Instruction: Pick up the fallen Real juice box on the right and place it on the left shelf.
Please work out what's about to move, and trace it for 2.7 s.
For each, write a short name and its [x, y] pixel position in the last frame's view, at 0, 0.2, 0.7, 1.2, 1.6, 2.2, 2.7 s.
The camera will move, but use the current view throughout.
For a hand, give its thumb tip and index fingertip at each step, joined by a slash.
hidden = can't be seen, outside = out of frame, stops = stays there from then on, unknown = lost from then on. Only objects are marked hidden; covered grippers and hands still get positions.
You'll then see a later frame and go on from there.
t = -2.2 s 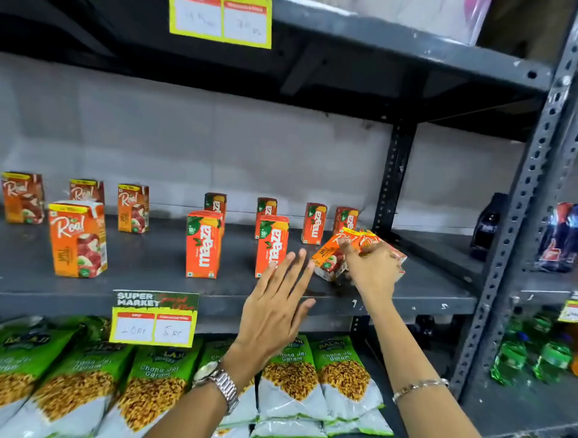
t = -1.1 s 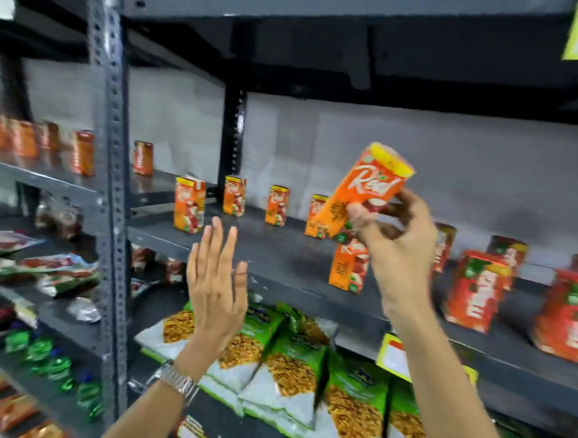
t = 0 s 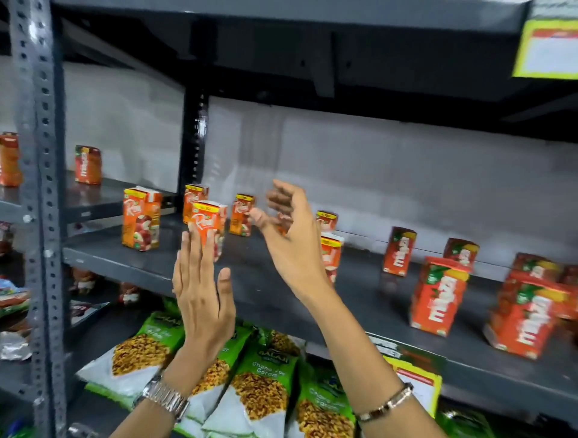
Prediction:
orange Real apple juice box: outside outside outside outside outside [264, 225] [257, 248]
left hand: [223, 261]/[207, 224] [338, 275]/[323, 228] outside outside [539, 383]/[540, 337] [206, 292]/[205, 262] [208, 295]/[206, 265]
right hand: [251, 210]/[266, 181] [405, 198]/[422, 170] outside outside outside [245, 232]/[270, 227] [242, 252]/[261, 250]

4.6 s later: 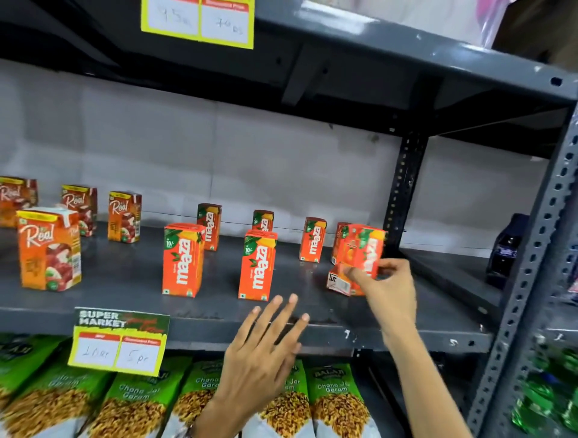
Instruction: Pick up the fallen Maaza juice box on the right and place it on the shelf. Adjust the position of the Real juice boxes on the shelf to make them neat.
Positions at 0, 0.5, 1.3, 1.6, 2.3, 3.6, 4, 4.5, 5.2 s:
red-orange Maaza juice box: [360, 258] [319, 274] [322, 274] [322, 274] [319, 272] [321, 272] [321, 273] [322, 272] [364, 274]
red-orange Maaza juice box: [338, 281] [338, 281] [354, 268] [368, 277] [366, 277] [376, 277] [374, 277] [373, 276] [385, 279]
left hand: [296, 341]/[303, 307] [285, 337]/[285, 300] [288, 335]/[292, 297] [289, 336]/[290, 300] [323, 300]/[304, 264] [331, 300]/[311, 259] [331, 300]/[311, 260] [329, 302]/[310, 261] [27, 271]/[6, 235]
right hand: [344, 268]/[375, 265] [310, 279]/[346, 271] [347, 268]/[368, 246] [363, 290]/[382, 248] [360, 306]/[369, 273] [371, 305]/[381, 275] [371, 305]/[380, 275] [369, 304]/[379, 274] [268, 289]/[274, 276]

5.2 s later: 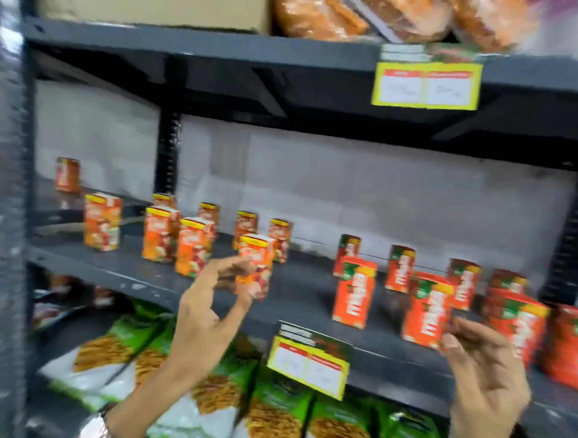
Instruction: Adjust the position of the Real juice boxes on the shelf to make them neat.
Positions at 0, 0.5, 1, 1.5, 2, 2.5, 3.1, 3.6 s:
orange Real apple juice box: [160, 234] [160, 234] [152, 239] [142, 239] [140, 239] [135, 237] [121, 235] [70, 222]
orange Real apple juice box: [193, 247] [193, 247] [192, 250] [185, 249] [180, 247] [173, 246] [159, 244] [120, 228]
left hand: [259, 286]/[256, 259] [114, 255]/[114, 223] [130, 244]/[141, 222] [119, 249]/[133, 221] [119, 252]/[133, 220] [122, 258]/[133, 219] [117, 253]/[123, 212] [201, 172]/[192, 130]
right hand: [442, 333]/[457, 323] [159, 265]/[188, 247] [163, 255]/[188, 244] [162, 254]/[189, 242] [162, 256]/[187, 244] [160, 267]/[185, 247] [161, 265]/[191, 243] [289, 168]/[324, 137]

